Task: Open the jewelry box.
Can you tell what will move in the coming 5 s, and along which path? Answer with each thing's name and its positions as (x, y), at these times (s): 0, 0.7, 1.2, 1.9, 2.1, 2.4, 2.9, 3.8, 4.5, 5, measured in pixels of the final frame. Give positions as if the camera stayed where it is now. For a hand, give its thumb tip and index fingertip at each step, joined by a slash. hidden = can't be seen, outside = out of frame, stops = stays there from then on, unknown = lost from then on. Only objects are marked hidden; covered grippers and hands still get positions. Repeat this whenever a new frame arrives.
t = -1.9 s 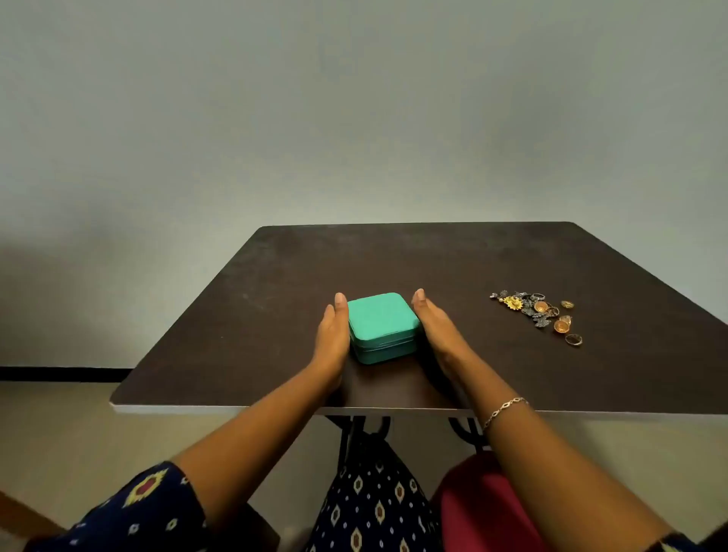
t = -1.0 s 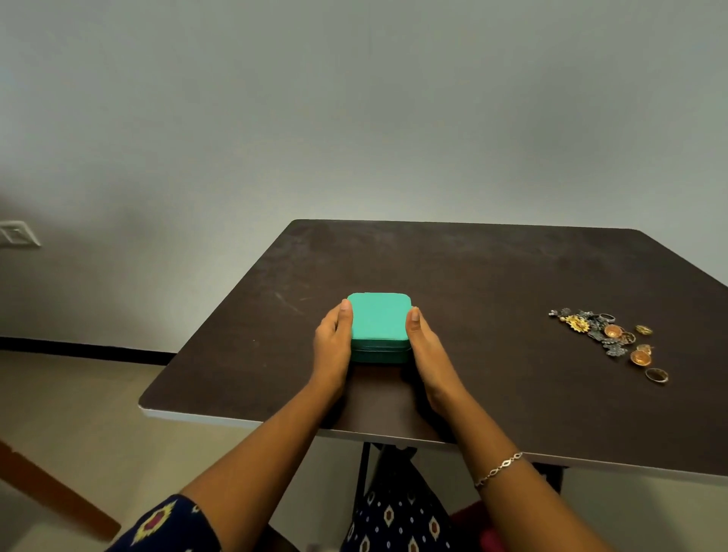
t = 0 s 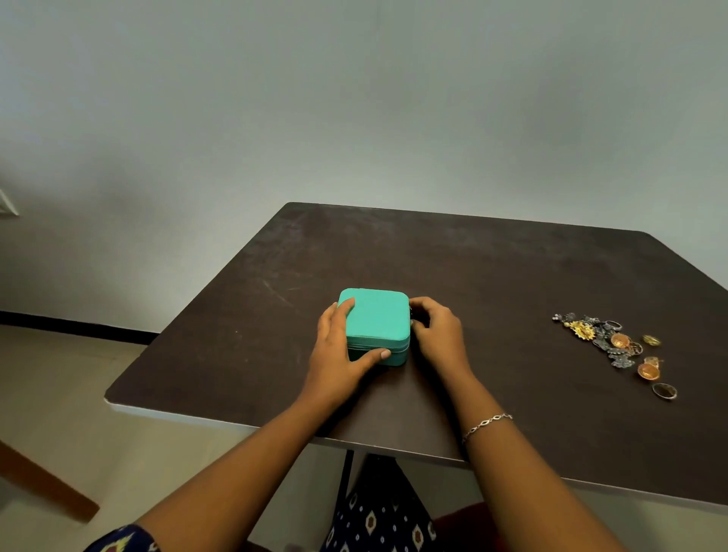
left hand: (386, 346)/(354, 293) (386, 346)/(352, 294) (385, 346)/(351, 293) (396, 342)/(376, 354) (406, 350)/(374, 360) (408, 391)/(377, 384) (392, 352)/(382, 351) (320, 328)/(314, 337) (332, 293)/(329, 299) (338, 276)/(340, 282)
right hand: (416, 322)/(404, 303) (427, 324)/(418, 326) (421, 350)/(415, 349) (411, 296)/(412, 292) (378, 300)/(391, 286) (382, 304)/(395, 286) (381, 307)/(394, 287) (383, 307)/(395, 286) (378, 308)/(391, 288) (376, 308)/(390, 287)

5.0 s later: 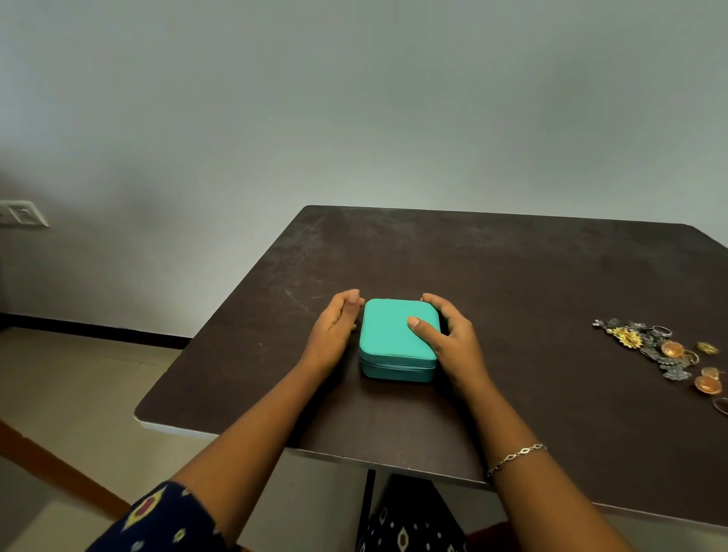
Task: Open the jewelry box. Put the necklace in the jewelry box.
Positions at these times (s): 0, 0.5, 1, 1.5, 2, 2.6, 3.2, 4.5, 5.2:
gold twisted chain necklace: hidden hidden hidden (396, 353) (396, 353) (396, 351) (397, 324) (391, 292) (415, 280)
left hand: (364, 287)/(365, 291) (402, 372)/(373, 301) (402, 374)/(376, 305) (399, 373)/(374, 304) (400, 374)/(374, 306) (363, 333)/(368, 317) (375, 306)/(385, 300) (333, 242)/(335, 247) (329, 264)/(333, 268)
right hand: (405, 319)/(417, 296) (402, 373)/(414, 298) (411, 306)/(412, 293) (437, 241)/(437, 285) (447, 250)/(449, 246) (397, 340)/(387, 328) (403, 308)/(394, 296) (444, 299)/(437, 296) (504, 280)/(498, 272)

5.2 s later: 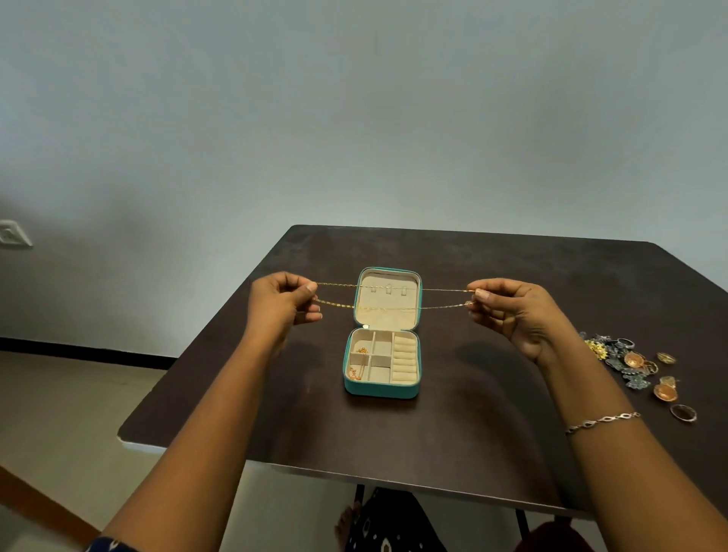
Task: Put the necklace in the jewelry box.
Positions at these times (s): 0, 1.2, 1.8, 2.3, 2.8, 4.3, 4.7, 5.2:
gold twisted chain necklace: (392, 298) (477, 339) (460, 348) stops
thin necklace with ring pendant: (355, 373) (355, 373) (355, 373) (355, 373) hidden (357, 345) (360, 335) (367, 313)
left hand: (312, 283)/(315, 287) (486, 397)/(487, 396) (476, 416)/(470, 417) (475, 407)/(471, 400) (374, 315)/(375, 300) (365, 336)/(362, 332) (356, 329)/(357, 327) (345, 302)/(348, 303)
right hand: (476, 297)/(470, 290) (471, 264)/(470, 260) (455, 294)/(453, 295) (451, 294)/(448, 295) (399, 301)/(396, 299) (357, 308)/(361, 314) (375, 293)/(373, 301) (394, 319)/(389, 316)

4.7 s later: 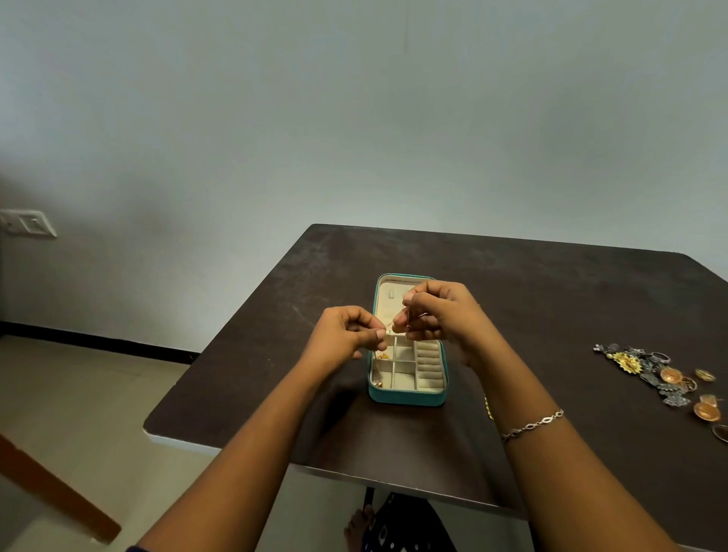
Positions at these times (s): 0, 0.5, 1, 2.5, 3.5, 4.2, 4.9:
thin necklace with ring pendant: (389, 338) (396, 315) (412, 293) (516, 294) (538, 358) (524, 359) (520, 369)
left hand: (383, 332)/(384, 329) (374, 303)/(377, 304) (384, 324)/(387, 322) (479, 367)/(478, 351) (560, 438)/(555, 426) (553, 419)/(542, 427) (526, 386)/(527, 369)
right hand: (404, 296)/(402, 304) (422, 323)/(417, 320) (450, 249)/(446, 249) (540, 199)/(532, 196) (511, 292)/(508, 293) (489, 310)/(488, 309) (514, 298)/(503, 299)

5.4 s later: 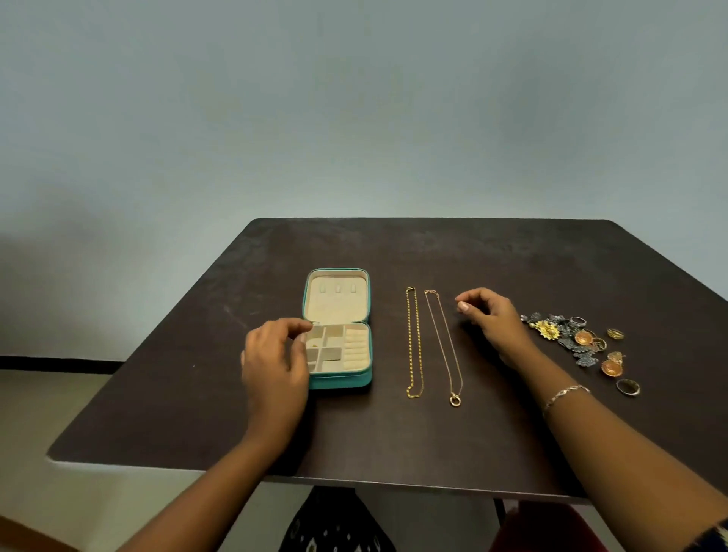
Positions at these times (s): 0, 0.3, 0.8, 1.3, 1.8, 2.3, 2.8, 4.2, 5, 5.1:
beaded gold necklace with pearl pendant: (315, 345) (315, 345) (315, 345) (315, 342) (314, 338) (314, 334) (311, 314) (350, 292) (404, 284) (418, 288)
left hand: (300, 335)/(311, 329) (289, 335)/(299, 330) (294, 351)/(298, 320) (293, 354)/(292, 320) (295, 353)/(296, 321) (296, 346)/(297, 318) (326, 308)/(324, 298) (262, 277)/(263, 276) (362, 209)/(362, 212) (378, 205)/(378, 208)
right hand: (460, 303)/(456, 301) (390, 298)/(385, 295) (315, 338)/(310, 336) (303, 337)/(298, 337) (304, 331)/(306, 322) (323, 308)/(318, 308) (318, 286)/(306, 284) (423, 296)/(412, 300) (451, 348)/(445, 345) (459, 352)/(457, 354)

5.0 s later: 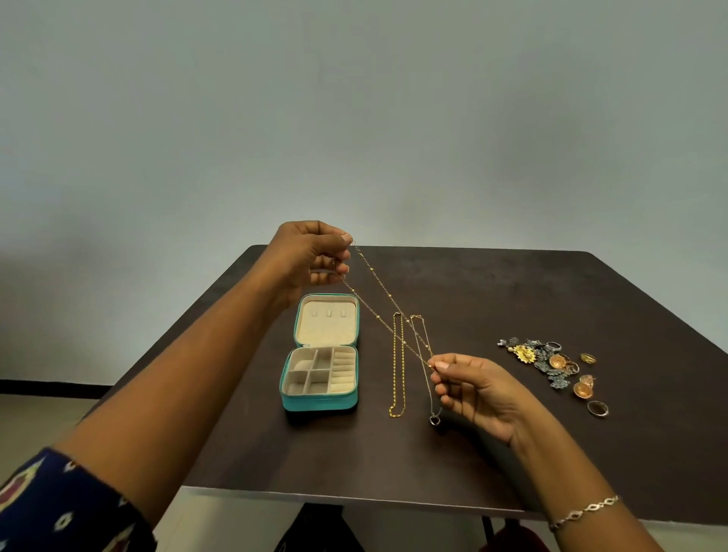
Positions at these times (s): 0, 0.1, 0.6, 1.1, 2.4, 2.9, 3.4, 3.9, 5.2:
gold twisted chain necklace: (398, 365) (398, 365) (398, 365) (398, 365) (398, 365) (398, 365) (401, 362) (403, 355) (418, 326)
beaded gold necklace with pearl pendant: (387, 307) (402, 311) (473, 327) (478, 330) (474, 355) stops
left hand: (351, 240)/(350, 242) (365, 236)/(364, 239) (415, 253)/(414, 254) (418, 266)/(425, 266) (453, 325)/(456, 320) (422, 299)/(420, 298) (397, 314)/(396, 309) (397, 311)/(395, 307) (409, 277)/(412, 278)
right hand: (431, 368)/(426, 366) (439, 372)/(436, 374) (493, 400)/(491, 402) (489, 411)/(484, 411) (466, 424)/(478, 425) (465, 365)/(475, 374) (395, 419)/(400, 411) (393, 417)/(403, 414) (414, 379)/(406, 378)

